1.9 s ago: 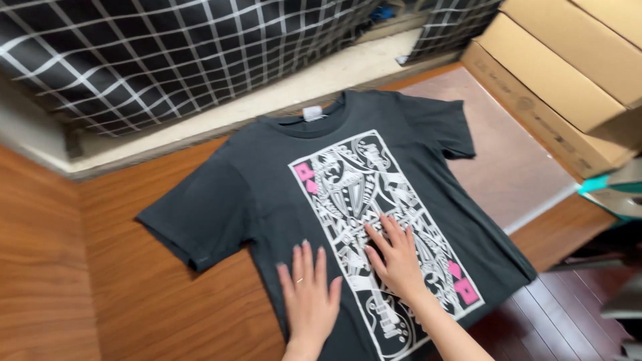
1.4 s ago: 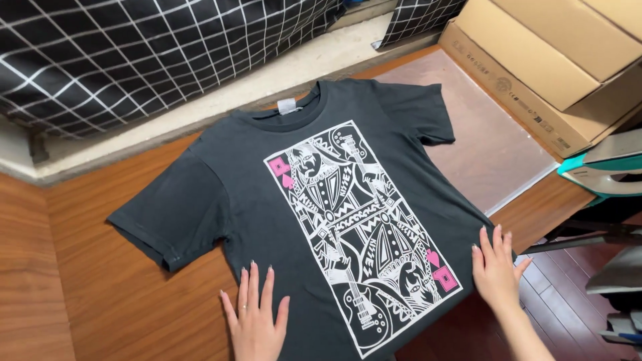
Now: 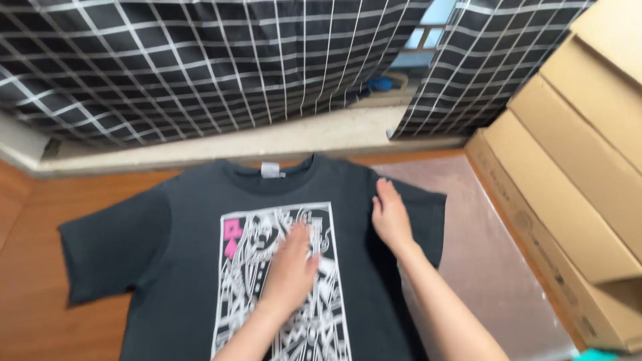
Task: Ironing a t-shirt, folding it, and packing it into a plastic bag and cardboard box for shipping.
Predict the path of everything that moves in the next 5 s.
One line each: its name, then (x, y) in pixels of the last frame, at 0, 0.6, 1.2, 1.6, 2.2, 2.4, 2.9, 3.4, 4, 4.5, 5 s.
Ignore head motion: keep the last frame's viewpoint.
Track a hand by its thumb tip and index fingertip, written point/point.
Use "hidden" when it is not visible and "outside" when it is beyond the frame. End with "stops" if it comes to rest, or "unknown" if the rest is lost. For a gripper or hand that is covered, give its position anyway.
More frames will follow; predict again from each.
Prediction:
teal and white iron: (607, 356) (607, 356) (607, 356) (607, 356) outside outside outside (89, 327) (117, 251) (140, 242) (99, 268)
left hand: (317, 255)/(307, 224) (364, 192)/(367, 174) (364, 194)/(367, 176) (380, 282)/(378, 253) (373, 327)/(373, 295) (355, 312)/(354, 281) (119, 312)/(135, 300) (56, 290)/(61, 275) (92, 252)/(81, 230) (105, 231)/(118, 222) (112, 258)/(111, 264)
right hand: (377, 200)/(378, 181) (419, 211)/(429, 195) (388, 227)/(400, 206) (523, 337)/(518, 328) outside outside outside (26, 315)/(62, 272) (83, 230)/(103, 207) (191, 239)/(216, 222) (208, 298)/(207, 274)

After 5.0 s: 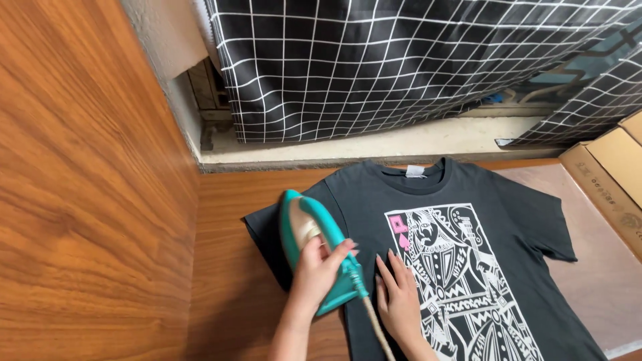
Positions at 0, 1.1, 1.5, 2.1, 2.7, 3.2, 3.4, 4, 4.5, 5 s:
teal and white iron: (318, 251) (394, 232) (381, 208) (487, 210) (503, 214) (499, 213) (468, 210) (367, 223) (356, 224) (366, 238)
left hand: (351, 241)/(343, 246) (346, 205)/(339, 186) (332, 208)/(327, 188) (330, 205)/(325, 186) (388, 183)/(394, 172) (550, 202)/(534, 206) (514, 197)/(506, 202) (385, 206)/(382, 209) (345, 273)/(337, 250) (345, 277)/(336, 253)
right hand: (380, 281)/(378, 259) (395, 218)/(390, 208) (385, 194)/(383, 183) (496, 189)/(500, 189) (551, 203)/(538, 201) (517, 231)/(512, 217) (517, 229)/(512, 219) (523, 226)/(515, 218) (486, 223)/(478, 211) (385, 231)/(375, 223)

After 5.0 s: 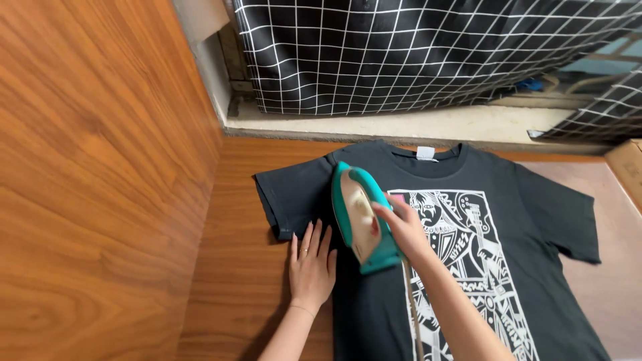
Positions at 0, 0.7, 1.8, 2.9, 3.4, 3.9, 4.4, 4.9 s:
teal and white iron: (363, 218) (363, 307) (557, 309) (443, 295) (359, 305) (362, 302) outside outside
left hand: (336, 250)/(330, 226) (343, 272)/(344, 250) (333, 277)/(323, 249) (492, 308)/(489, 304) (382, 320)/(383, 305) (339, 355)/(336, 323) outside/(336, 329) (328, 353)/(333, 326)
right hand: (373, 206)/(367, 199) (370, 322)/(372, 295) (611, 315)/(604, 300) (603, 352)/(582, 347) (590, 340)/(590, 338) (372, 297)/(379, 258) outside outside

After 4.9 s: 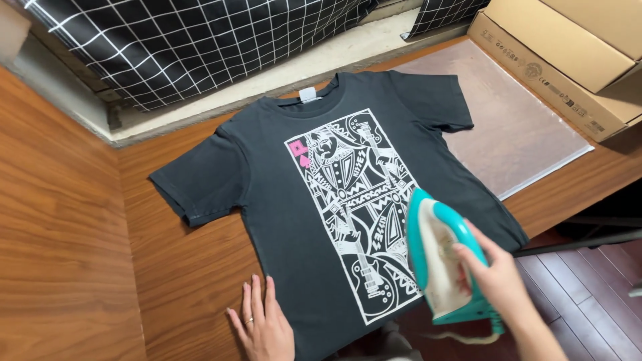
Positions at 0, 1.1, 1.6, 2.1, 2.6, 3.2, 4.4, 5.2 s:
teal and white iron: (446, 261) (572, 220) (469, 277) (347, 347) (472, 279) (549, 88) (504, 57) (463, 68)
left hand: (274, 301)/(269, 278) (555, 241)/(543, 230) (438, 290)/(431, 279) (323, 355)/(317, 329) (454, 301)/(449, 289) (427, 150)/(416, 138) (467, 94)/(445, 84) (476, 83)/(467, 88)
right hand: (456, 248)/(461, 222) (553, 224)/(514, 225) (514, 235)/(509, 232) (510, 230)/(506, 228) (438, 260)/(417, 260) (507, 93)/(513, 110) (497, 57)/(499, 71) (461, 86)/(450, 91)

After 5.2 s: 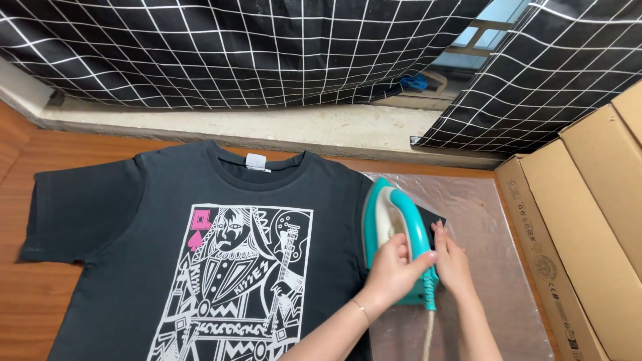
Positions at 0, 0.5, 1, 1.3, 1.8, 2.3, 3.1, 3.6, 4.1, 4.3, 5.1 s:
dark t-shirt with playing card print: (235, 329) (235, 329) (235, 329) (235, 329) (235, 329) (244, 316) (239, 325) (225, 342) stops
teal and white iron: (397, 243) (452, 286) outside outside outside outside outside outside outside outside outside
left hand: (434, 255)/(424, 251) outside/(480, 323) outside outside (149, 303)/(140, 271) (138, 288)/(136, 258) (120, 304)/(99, 274) outside outside outside outside
right hand: (440, 231)/(434, 225) (530, 300)/(492, 294) outside outside outside (335, 326)/(345, 301) (346, 327)/(349, 305) outside outside outside outside

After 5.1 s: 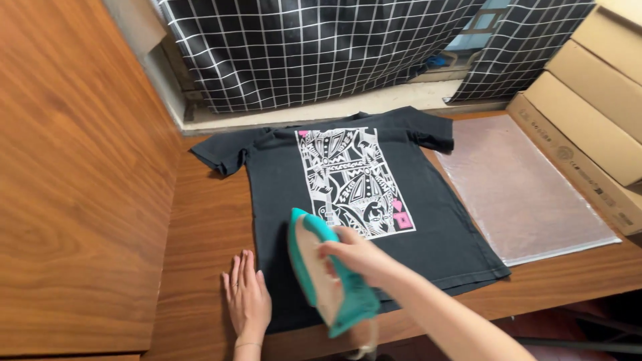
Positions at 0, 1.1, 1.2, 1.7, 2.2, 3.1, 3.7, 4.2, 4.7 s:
teal and white iron: (329, 273) (454, 234) (465, 232) (467, 232) (447, 232) (284, 261) (281, 280) (369, 282) (491, 266)
left hand: (259, 274)/(249, 253) (253, 281)/(256, 256) (252, 283)/(254, 257) (453, 232)/(443, 220) (479, 240)/(469, 236) (288, 263)/(288, 248) (263, 322)/(261, 289) (259, 322)/(262, 291) (254, 321)/(262, 293)
right hand: (317, 249)/(322, 248) (454, 215)/(461, 225) (465, 213)/(472, 225) (501, 229)/(489, 232) (490, 266)/(487, 258) (454, 253)/(460, 242) (278, 267)/(289, 245) (379, 275)/(383, 253) (505, 253)/(498, 243)

